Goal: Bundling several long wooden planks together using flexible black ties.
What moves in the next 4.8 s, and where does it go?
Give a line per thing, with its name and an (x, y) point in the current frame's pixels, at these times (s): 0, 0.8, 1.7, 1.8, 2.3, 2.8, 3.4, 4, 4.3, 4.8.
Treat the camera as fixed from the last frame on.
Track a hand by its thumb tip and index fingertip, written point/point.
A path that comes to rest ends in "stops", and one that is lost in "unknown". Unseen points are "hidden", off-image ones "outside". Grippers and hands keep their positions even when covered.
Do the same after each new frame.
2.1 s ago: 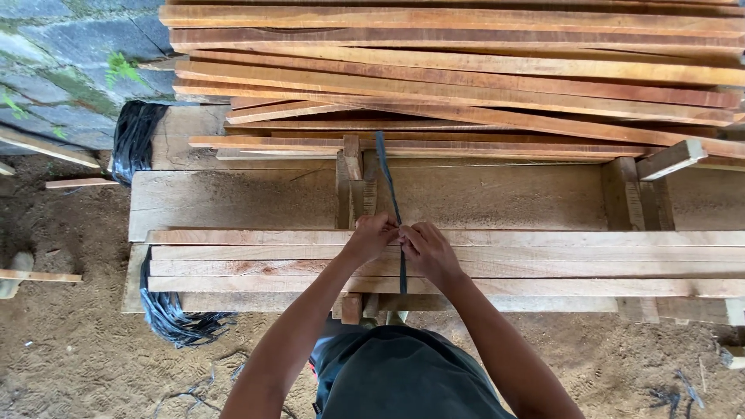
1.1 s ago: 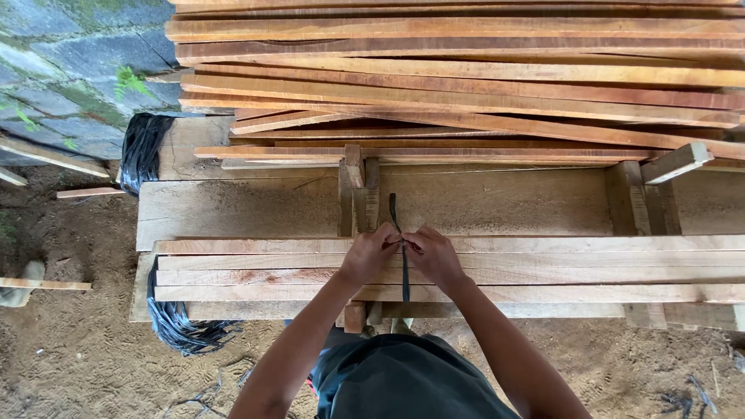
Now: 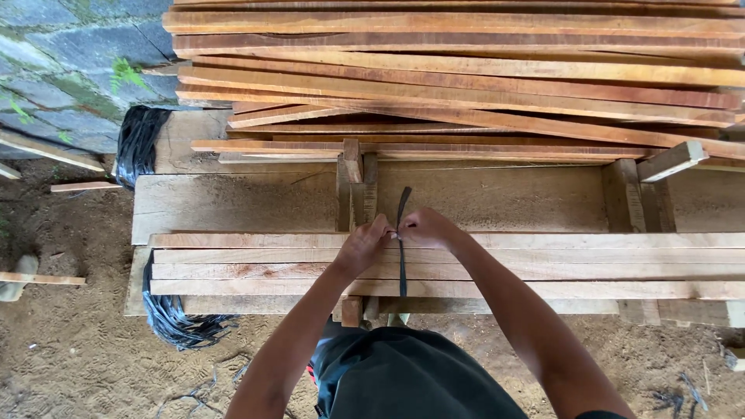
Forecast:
left hand: (389, 236)/(386, 234) (399, 247)/(389, 238) (398, 250)/(390, 241) (388, 247)/(385, 241) (394, 234)/(387, 241) (400, 236)/(393, 239) (396, 227)/(387, 247) (385, 229)/(385, 243) (337, 223)/(325, 235) (329, 228)/(320, 238)
right hand: (401, 237)/(404, 238) (402, 236)/(403, 242) (403, 231)/(409, 226) (400, 230)/(406, 223) (403, 217)/(410, 224) (392, 203)/(404, 209) (394, 210)/(402, 214) (393, 203)/(403, 207) (421, 210)/(438, 228) (416, 220)/(443, 240)

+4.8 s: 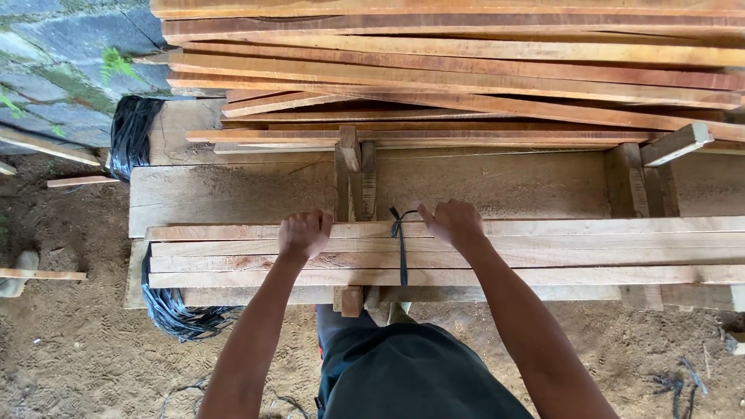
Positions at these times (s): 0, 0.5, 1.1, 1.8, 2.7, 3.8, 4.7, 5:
black plastic tie: hidden hidden hidden hidden hidden (76, 274) (381, 313) (438, 297)
left hand: (330, 218)/(320, 229) (326, 215)/(318, 227) (317, 259)/(317, 229) (232, 272)/(225, 239) (174, 262)/(154, 266) (62, 256)/(77, 250) (391, 318)/(392, 293) (427, 290)/(438, 286)
right hand: (418, 208)/(444, 228) (421, 209)/(436, 227) (397, 234)/(423, 209) (331, 248)/(359, 232) (344, 248)/(362, 242) (337, 251)/(353, 247) (408, 330)/(400, 339) (478, 317)/(471, 316)

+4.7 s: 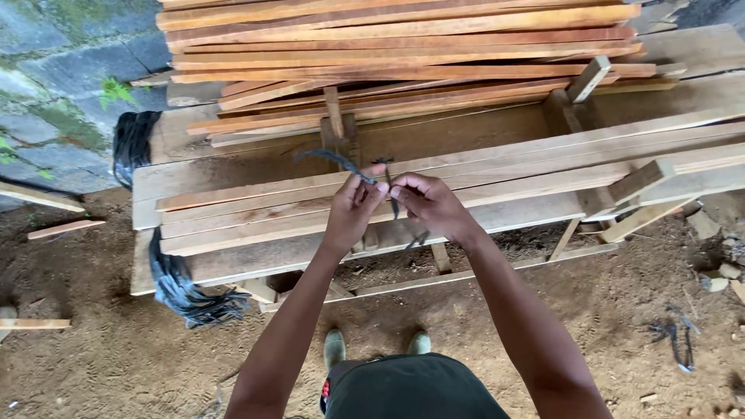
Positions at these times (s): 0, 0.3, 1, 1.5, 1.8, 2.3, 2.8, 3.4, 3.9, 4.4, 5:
black plastic tie: (375, 184) (418, 173) (426, 117) (443, 119) (480, 114) (521, 93) (505, 108) (586, 99) (528, 116) (533, 124) (536, 132)
left hand: (383, 187)/(381, 171) (408, 165)/(417, 165) (353, 105)/(364, 108) (355, 111)/(364, 112) (406, 106)/(413, 107) (535, 91)/(535, 95) (478, 105)/(481, 107) (532, 205)/(531, 150) (521, 174)/(529, 154) (503, 193)/(524, 157) (532, 223)/(536, 216)
right hand: (397, 192)/(392, 199) (451, 184)/(446, 186) (521, 134)/(519, 132) (562, 133)/(560, 127) (602, 120)/(600, 116) (557, 109)/(543, 86) (556, 110)/(550, 108) (603, 85)/(608, 86) (535, 128)/(537, 136) (539, 128)/(536, 134) (542, 132)/(539, 137)

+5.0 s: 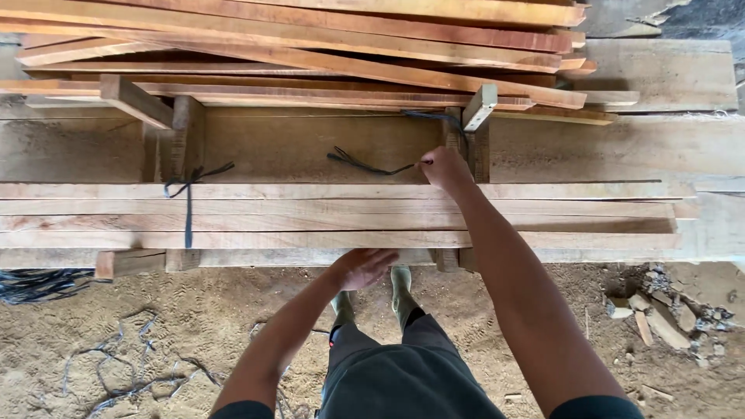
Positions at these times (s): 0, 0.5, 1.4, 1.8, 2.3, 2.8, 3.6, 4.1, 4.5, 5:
black plastic tie: (417, 164) (408, 180) (405, 242) (441, 211) (446, 218) (444, 189) (422, 190) (420, 189) (419, 192) (432, 188)
left hand: (383, 270)/(392, 263) (409, 245)/(411, 239) (393, 265)/(405, 261) (400, 270)/(410, 260) (396, 272)/(406, 260) (434, 249)/(441, 242) (419, 166)/(424, 152) (421, 162)/(414, 158) (424, 170)/(418, 167) (440, 169)/(436, 167)
right hand: (421, 166)/(421, 169) (410, 175)/(414, 181) (433, 181)/(441, 187) (455, 238)/(450, 233) (460, 237)/(449, 234) (460, 177)/(456, 170) (432, 162)/(435, 152) (435, 160)/(441, 154) (445, 152)/(451, 147) (441, 146)/(447, 142)

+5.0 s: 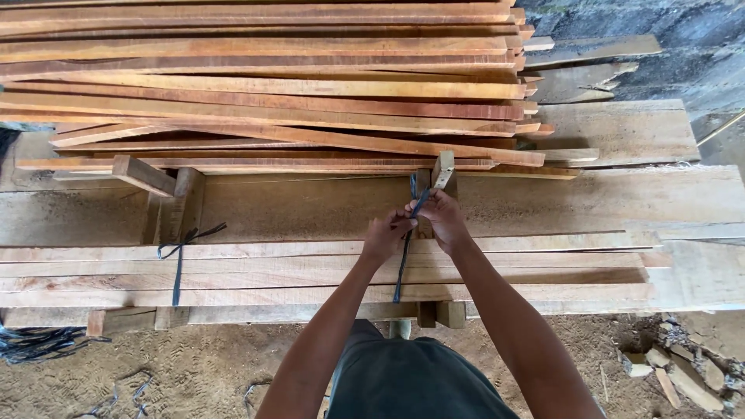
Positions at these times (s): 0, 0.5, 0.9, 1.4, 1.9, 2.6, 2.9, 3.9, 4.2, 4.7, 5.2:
left hand: (414, 221)/(411, 219) (402, 217)/(399, 217) (393, 214)/(389, 216) (402, 221)/(396, 218) (401, 219)/(397, 218) (406, 220)/(400, 219) (404, 225)/(403, 234) (393, 212)/(400, 224) (396, 219)/(401, 230) (400, 207)/(402, 213) (391, 204)/(395, 221)
right hand: (411, 201)/(417, 197) (404, 233)/(401, 216) (402, 207)/(404, 207) (410, 204)/(411, 201) (408, 206)/(412, 202) (404, 210)/(404, 205) (409, 210)/(408, 206) (414, 225)/(406, 224) (411, 227)/(403, 219) (415, 220)/(400, 213) (408, 226)/(407, 221)

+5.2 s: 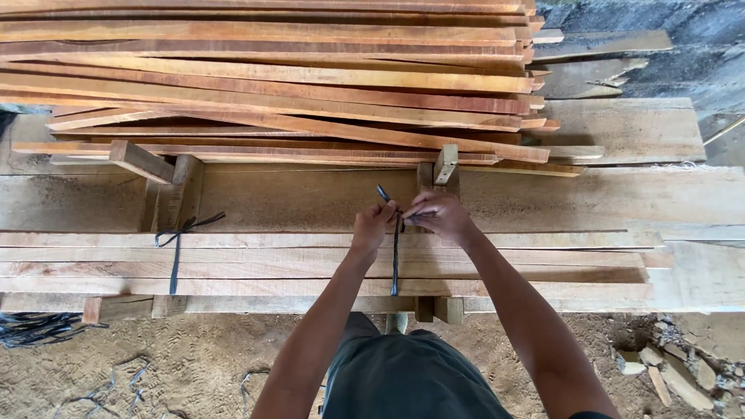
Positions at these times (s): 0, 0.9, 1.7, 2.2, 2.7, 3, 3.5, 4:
left hand: (392, 199)/(395, 216) (393, 203)/(394, 219) (387, 198)/(399, 208) (389, 191)/(403, 203) (388, 191)/(393, 198) (385, 198)/(388, 203) (399, 207)/(401, 217) (395, 206)/(405, 221)
right hand: (408, 222)/(407, 217) (404, 197)/(411, 206) (412, 180)/(399, 190) (406, 172)/(399, 181) (388, 224)/(400, 221) (393, 202)/(396, 212) (400, 185)/(399, 201) (420, 183)/(424, 192)

